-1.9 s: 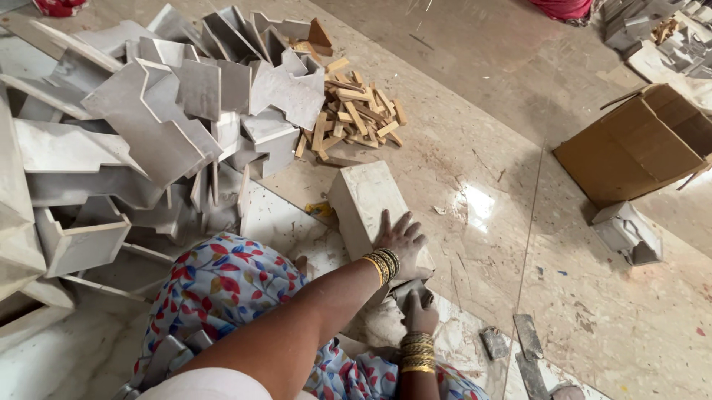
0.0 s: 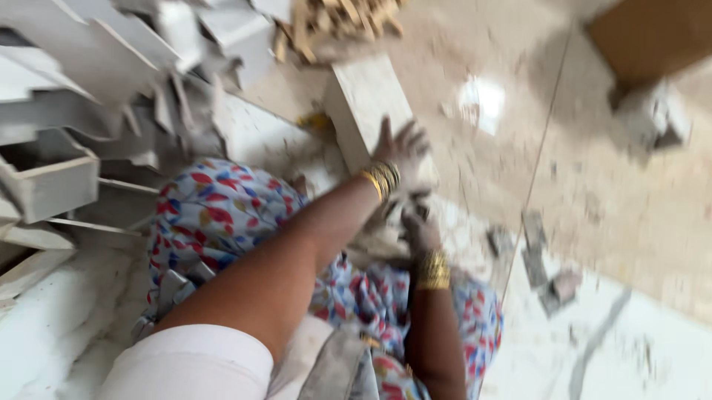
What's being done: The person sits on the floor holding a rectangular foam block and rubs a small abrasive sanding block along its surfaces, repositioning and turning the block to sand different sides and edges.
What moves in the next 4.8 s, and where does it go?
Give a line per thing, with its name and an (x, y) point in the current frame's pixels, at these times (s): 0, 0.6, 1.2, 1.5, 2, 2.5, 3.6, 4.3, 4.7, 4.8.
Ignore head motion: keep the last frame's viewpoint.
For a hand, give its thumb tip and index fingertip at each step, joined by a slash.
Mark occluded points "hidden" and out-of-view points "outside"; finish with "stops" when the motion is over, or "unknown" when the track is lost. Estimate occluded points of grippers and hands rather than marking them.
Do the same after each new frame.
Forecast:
white hollow rectangular foam block: (378, 128) (374, 129) (375, 130) (374, 129) (375, 129) (375, 127) (361, 129) (374, 145) (391, 141) (397, 141)
small grey sanding block: (413, 209) (399, 217) (412, 211) (408, 209) (402, 213) (412, 211) (389, 214) (462, 216) (470, 220) (473, 222)
left hand: (432, 190)/(427, 143) (432, 193)/(426, 146) (431, 192)/(426, 144) (429, 193)/(425, 145) (432, 192)/(426, 145) (430, 189)/(425, 143) (414, 190)/(413, 141) (366, 195)/(402, 188) (375, 191)/(403, 196) (374, 183)/(403, 194)
right hand: (408, 211)/(404, 210) (403, 217)/(401, 225) (407, 210)/(406, 216) (403, 214)/(402, 203) (405, 213)/(404, 216) (415, 207)/(410, 217) (387, 213)/(390, 219) (469, 213)/(457, 224) (479, 216)/(465, 227) (481, 218)/(466, 227)

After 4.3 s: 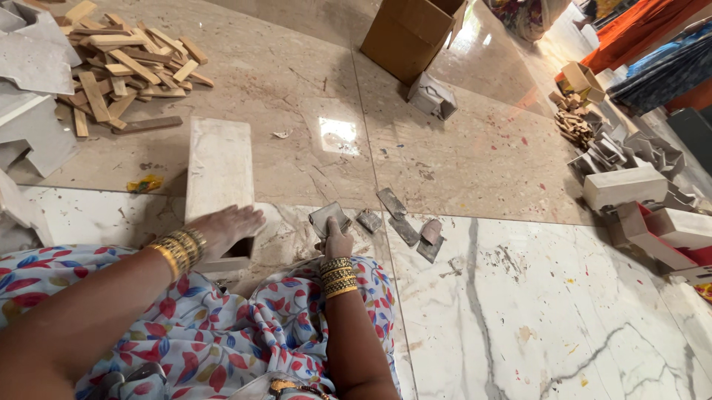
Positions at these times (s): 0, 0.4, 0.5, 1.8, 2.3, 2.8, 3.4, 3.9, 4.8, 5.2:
white hollow rectangular foam block: (219, 189) (234, 180) (239, 177) (224, 169) (256, 195) (261, 199) (268, 206) stops
small grey sanding block: (328, 219) (336, 219) (339, 220) (333, 224) (336, 224) (304, 225) (283, 234) (263, 240) (288, 221) (296, 220)
left hand: (232, 238)/(265, 217) (238, 230)/(268, 223) (234, 223)/(267, 221) (238, 202)/(237, 200) (250, 217)/(253, 218) (246, 214)/(252, 212) (235, 209)/(245, 209) (237, 215)/(235, 221) stops
right hand: (332, 214)/(327, 227) (341, 213)/(335, 227) (343, 214)/(336, 227) (338, 219)/(331, 231) (340, 220)/(332, 232) (307, 224)/(310, 221) (282, 235)/(296, 218) (267, 236)/(285, 214) (294, 220)/(298, 211) (301, 216)/(310, 207)

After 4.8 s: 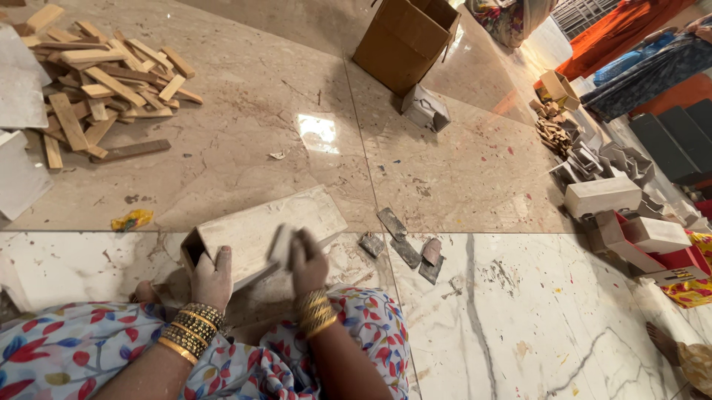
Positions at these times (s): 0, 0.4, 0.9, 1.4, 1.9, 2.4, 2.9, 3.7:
small grey sanding block: (286, 247) (294, 245) (274, 260) (273, 258) (274, 253) (287, 252) (270, 272) (336, 228)
right hand: (293, 246)/(296, 235) (301, 242)/(308, 230) (284, 253)/(284, 247) (285, 250)/(284, 244) (296, 246)/(290, 237) (304, 251)/(303, 240) (292, 260)/(293, 251) (346, 225)/(345, 217)

